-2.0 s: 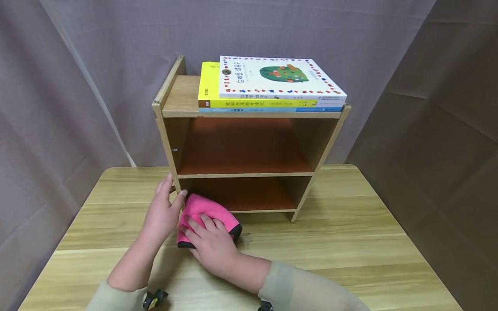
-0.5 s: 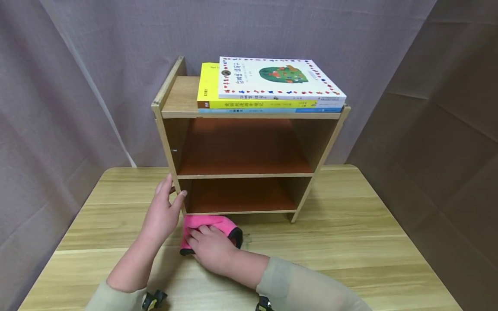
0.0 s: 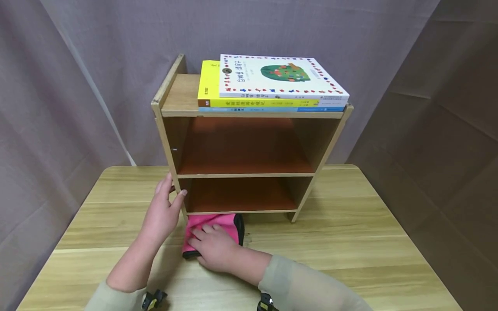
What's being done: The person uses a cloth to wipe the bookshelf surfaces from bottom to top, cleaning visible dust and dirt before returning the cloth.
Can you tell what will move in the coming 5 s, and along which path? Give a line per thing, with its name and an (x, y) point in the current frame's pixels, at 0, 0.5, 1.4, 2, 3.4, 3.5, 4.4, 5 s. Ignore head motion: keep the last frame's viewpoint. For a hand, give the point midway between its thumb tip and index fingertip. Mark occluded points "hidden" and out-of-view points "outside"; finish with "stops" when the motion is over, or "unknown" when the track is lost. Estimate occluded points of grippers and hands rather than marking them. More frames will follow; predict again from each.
pink cloth with black trim: (213, 231) (212, 233) (211, 230) (215, 232) (247, 223) (251, 219) (277, 195) (278, 194)
right hand: (202, 247) (206, 246) (216, 235) (224, 239) (256, 234) (259, 231) (282, 209) (286, 208)

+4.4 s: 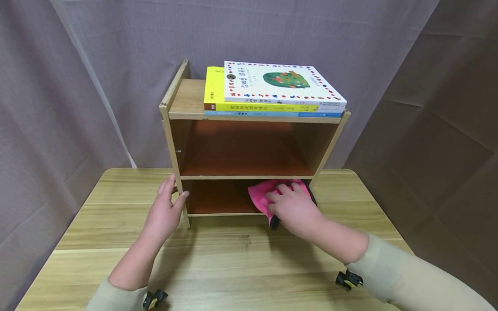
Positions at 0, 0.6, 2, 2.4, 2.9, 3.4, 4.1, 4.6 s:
pink cloth with black trim: (276, 197) (278, 196) (289, 197) (286, 195) (277, 197) (274, 198) (272, 198) (266, 198)
left hand: (193, 179) (192, 179) (193, 180) (192, 179) (193, 179) (192, 179) (188, 167) (180, 139)
right hand: (282, 210) (286, 210) (289, 200) (278, 205) (270, 209) (267, 210) (262, 209) (257, 207)

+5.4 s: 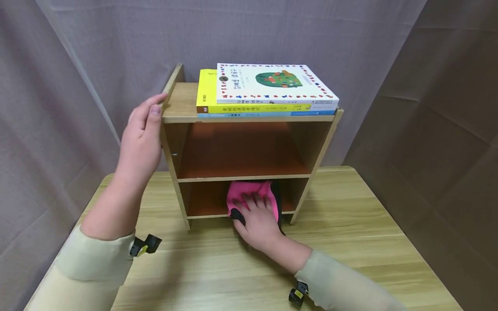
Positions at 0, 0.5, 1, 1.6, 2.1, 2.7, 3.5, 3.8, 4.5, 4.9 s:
pink cloth with black trim: (253, 199) (245, 198) (232, 200) (218, 202) (212, 201) (214, 197) (198, 195) (193, 197) stops
right hand: (242, 209) (234, 211) (222, 213) (209, 217) (202, 218) (208, 205) (198, 197) (191, 202) (204, 202) (206, 204)

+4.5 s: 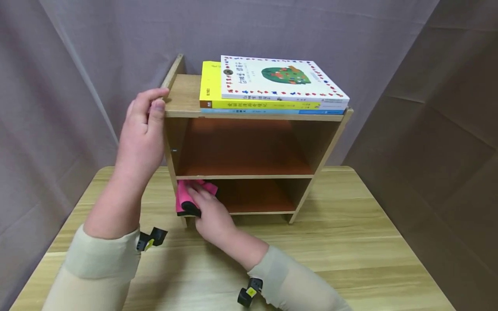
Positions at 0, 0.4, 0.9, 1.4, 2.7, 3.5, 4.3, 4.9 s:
pink cloth with black trim: (192, 195) (194, 197) (197, 200) (200, 201) (218, 199) (261, 217) (307, 229) (317, 224)
right hand: (203, 200) (205, 202) (206, 210) (203, 219) (225, 215) (267, 235) (310, 242) (326, 217)

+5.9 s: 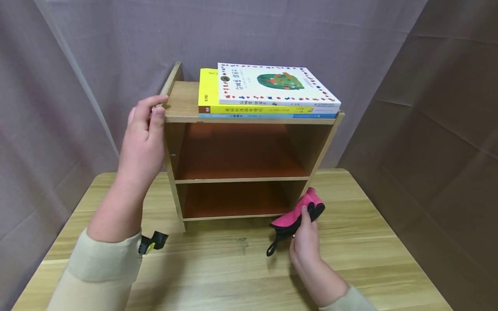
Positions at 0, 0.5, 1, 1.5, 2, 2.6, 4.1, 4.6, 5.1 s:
pink cloth with black trim: (300, 214) (300, 213) (301, 211) (304, 205) (311, 196) (313, 188) (294, 179) (282, 179) (278, 179)
right hand: (311, 202) (312, 201) (311, 201) (312, 198) (309, 197) (300, 198) (277, 192) (264, 193) (260, 195)

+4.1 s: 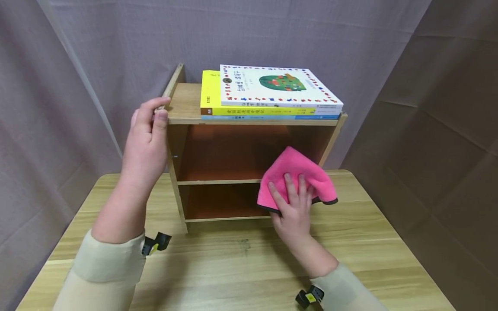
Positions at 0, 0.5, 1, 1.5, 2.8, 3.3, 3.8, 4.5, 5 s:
pink cloth with black trim: (296, 181) (284, 181) (280, 181) (275, 180) (248, 179) (235, 180) (226, 181) (229, 180) (222, 181)
right hand: (279, 193) (266, 194) (262, 197) (258, 197) (234, 198) (221, 199) (212, 200) (209, 198) (206, 197)

